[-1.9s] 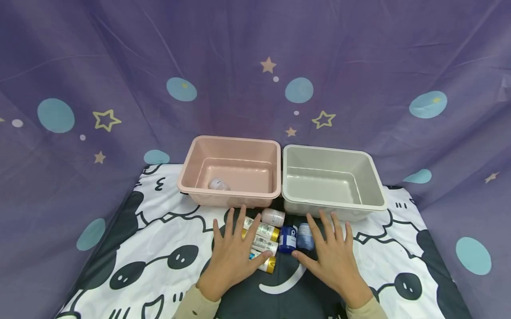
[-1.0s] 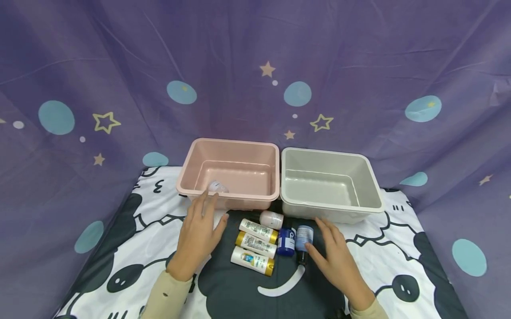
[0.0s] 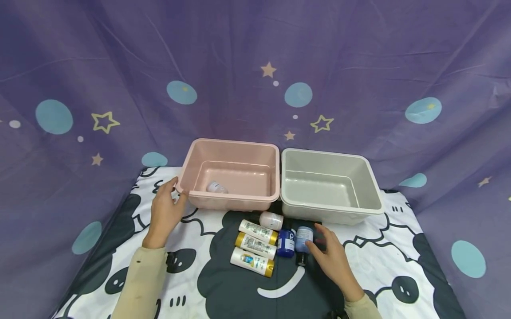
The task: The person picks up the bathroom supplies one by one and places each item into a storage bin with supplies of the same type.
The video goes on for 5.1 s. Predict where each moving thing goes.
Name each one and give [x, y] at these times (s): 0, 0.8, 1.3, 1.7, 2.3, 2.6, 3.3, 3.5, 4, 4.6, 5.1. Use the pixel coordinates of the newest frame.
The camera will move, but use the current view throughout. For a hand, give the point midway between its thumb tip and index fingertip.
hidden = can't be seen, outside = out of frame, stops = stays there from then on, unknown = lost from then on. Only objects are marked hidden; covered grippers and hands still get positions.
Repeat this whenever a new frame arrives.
light blue bottle with black cap: [303, 244] [303, 243] [305, 245] [304, 240] [293, 202] [280, 177] [253, 144] [248, 147] [251, 157] [251, 182] [251, 182]
right hand: [305, 232] [300, 233] [302, 235] [303, 230] [291, 191] [278, 166] [250, 135] [245, 139] [247, 149] [250, 148] [262, 142]

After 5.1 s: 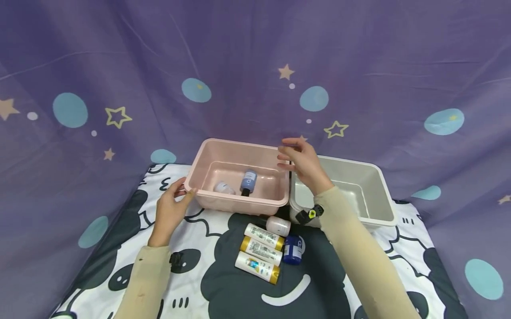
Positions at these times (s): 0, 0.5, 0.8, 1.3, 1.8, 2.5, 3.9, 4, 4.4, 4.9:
dark blue bottle with black cap: [292, 248] [292, 248] [292, 248] [292, 248] [293, 249] [294, 249] [295, 234] [294, 228] [290, 196] [280, 162]
right hand: [274, 145] [298, 188] [303, 215] [296, 238] [290, 238] [289, 240] [290, 226] [290, 221] [287, 189] [277, 155]

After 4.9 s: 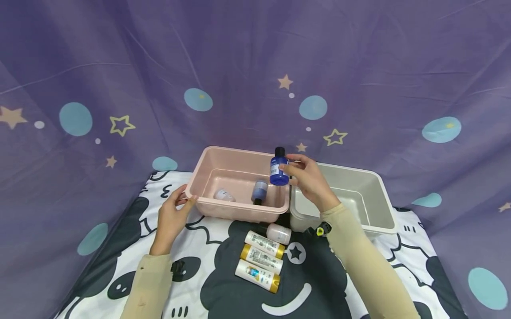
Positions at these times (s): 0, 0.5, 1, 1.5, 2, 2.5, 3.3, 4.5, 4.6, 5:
dark blue bottle with black cap: [279, 168] [262, 153] [254, 162] [230, 192] stops
right hand: [277, 162] [259, 146] [249, 157] [252, 157] [268, 153] [293, 194] [293, 236] [279, 235] stops

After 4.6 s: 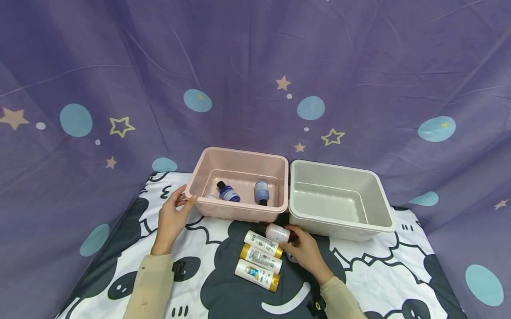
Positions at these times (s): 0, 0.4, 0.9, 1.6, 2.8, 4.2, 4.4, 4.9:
pale pink bottle with black cap: [275, 232] [277, 233] [284, 236] [289, 238] [272, 167] [245, 162] [236, 180] [236, 180]
right hand: [277, 235] [278, 236] [286, 237] [294, 240] [281, 168] [249, 160] [252, 158] [255, 151]

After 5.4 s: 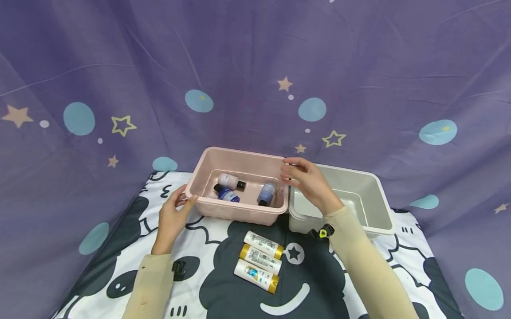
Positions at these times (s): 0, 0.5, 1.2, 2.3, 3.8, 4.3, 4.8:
left hand: [185, 189] [185, 189] [184, 189] [209, 220] [241, 245] [242, 248] [242, 250]
right hand: [278, 165] [300, 186] [320, 211] [349, 217] [386, 220] stops

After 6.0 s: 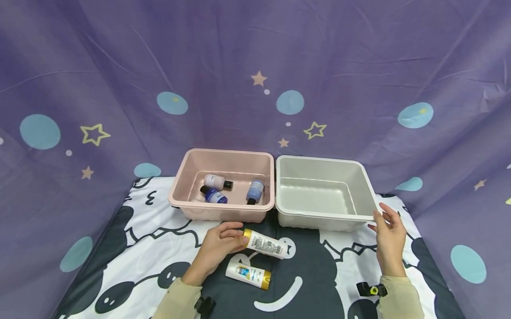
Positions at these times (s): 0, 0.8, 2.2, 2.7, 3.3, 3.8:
white shampoo bottle with gold cap: [266, 244] [295, 181] [324, 177] [317, 193] stops
left hand: [239, 232] [267, 168] [313, 163] [315, 160] [263, 192] [241, 235]

